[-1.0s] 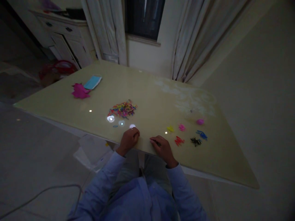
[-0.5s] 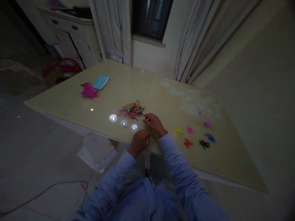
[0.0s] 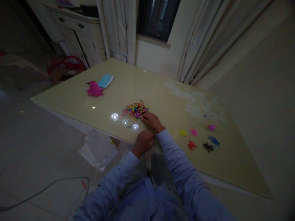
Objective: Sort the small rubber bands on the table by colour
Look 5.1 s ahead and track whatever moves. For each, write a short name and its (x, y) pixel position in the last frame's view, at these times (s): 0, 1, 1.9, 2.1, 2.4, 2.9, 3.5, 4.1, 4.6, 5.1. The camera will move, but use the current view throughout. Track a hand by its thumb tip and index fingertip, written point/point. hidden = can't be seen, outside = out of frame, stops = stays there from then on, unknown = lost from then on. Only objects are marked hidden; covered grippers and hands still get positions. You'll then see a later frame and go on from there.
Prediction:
right hand: (142, 119)/(142, 119) (146, 114)/(143, 112) (145, 114)/(143, 114) (145, 113)/(144, 113) (146, 112)/(145, 113) (146, 111)/(145, 111) (143, 114)/(141, 111) (144, 113)/(142, 111) (142, 113)/(140, 112) (145, 112)/(143, 108)

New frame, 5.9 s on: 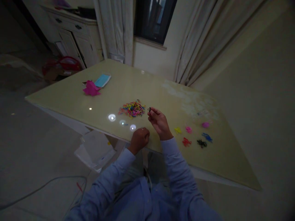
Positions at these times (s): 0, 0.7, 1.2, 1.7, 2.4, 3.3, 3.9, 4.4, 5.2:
black rubber bands: (150, 110) (175, 123) (206, 140) (202, 144) hidden hidden hidden hidden hidden
left hand: (146, 133)/(148, 136) (145, 133)/(146, 136) (144, 132)/(145, 135) (144, 132)/(145, 135) (144, 132)/(144, 134) (145, 133)/(145, 135) (135, 114)/(135, 112) unknown
right hand: (151, 112)/(151, 109) (174, 124)/(174, 120) (208, 143)/(209, 139) (205, 145)/(203, 142) (208, 143)/(207, 139) (204, 141)/(203, 138) (170, 140)/(167, 137) stops

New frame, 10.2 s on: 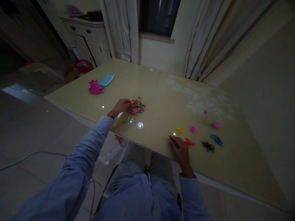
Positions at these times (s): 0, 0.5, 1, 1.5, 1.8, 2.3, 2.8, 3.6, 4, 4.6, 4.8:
small bunch of pink rubber bands: (132, 104) (134, 106) (160, 124) (175, 133) (188, 122) (194, 130) (193, 130) hidden hidden hidden hidden
left hand: (133, 104)/(132, 105) (137, 106)/(136, 108) (159, 123)/(159, 125) (175, 133)/(174, 136) (188, 123)/(186, 123) (192, 128)/(191, 129) (191, 126)/(194, 126) (142, 130)/(145, 130) (144, 132)/(146, 132) stops
right hand: (170, 140)/(168, 137) (170, 140)/(168, 137) (170, 140)/(168, 136) (170, 140)/(168, 137) (171, 141)/(168, 137) (169, 142)/(166, 138) (170, 141)/(166, 138) (168, 137)/(167, 133) (140, 114)/(139, 112) (133, 110)/(135, 112) (133, 109)/(136, 112)

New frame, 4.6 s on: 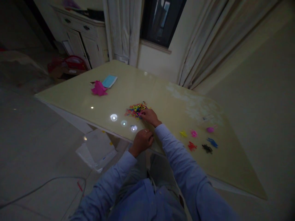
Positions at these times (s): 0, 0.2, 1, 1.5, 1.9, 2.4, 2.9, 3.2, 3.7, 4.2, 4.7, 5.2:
small bunch of pink rubber bands: (142, 114) (142, 113) (148, 112) (165, 116) (179, 125) (202, 134) (195, 133) (193, 134) (193, 134) hidden hidden hidden
left hand: (151, 136)/(151, 137) (152, 136)/(151, 137) (151, 136)/(151, 138) (150, 135)/(151, 137) (149, 134)/(150, 136) (148, 133)/(148, 134) (148, 133)/(148, 134) (148, 133)/(149, 134) (148, 133)/(148, 134) (148, 133)/(149, 134) (146, 122)/(144, 119) (148, 119)/(146, 121)
right hand: (139, 114)/(140, 116) (139, 113)/(141, 115) (148, 112)/(150, 114) (165, 116)/(164, 118) (178, 126)/(177, 127) (203, 135)/(200, 135) (198, 133)/(195, 134) (196, 134)/(193, 134) (196, 133)/(195, 131) (192, 144)/(190, 139) (176, 147)/(173, 143) (177, 147)/(174, 144)

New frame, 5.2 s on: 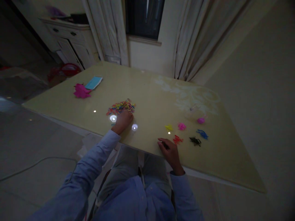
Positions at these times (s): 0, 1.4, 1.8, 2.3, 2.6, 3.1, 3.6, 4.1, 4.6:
red rubber band: (133, 117) (176, 139) hidden hidden hidden hidden hidden hidden hidden
blue rubber band: (113, 125) (113, 125) (113, 125) (113, 125) (114, 123) (115, 121) (122, 108) (147, 120) (196, 128)
left hand: (132, 116)/(131, 119) (175, 138)/(174, 139) (160, 136)/(165, 136) (132, 139)/(134, 139) (134, 138)/(134, 139) (135, 138)/(134, 140) (134, 138)/(135, 139) (133, 137)/(134, 137) (133, 136)/(133, 136)
right hand: (159, 142)/(158, 139) (159, 151)/(156, 149) (161, 149)/(157, 147) (142, 130)/(141, 127) (119, 125)/(117, 121) (118, 120)/(119, 121) (123, 109)/(125, 111) (148, 123)/(149, 125) (197, 130)/(196, 131)

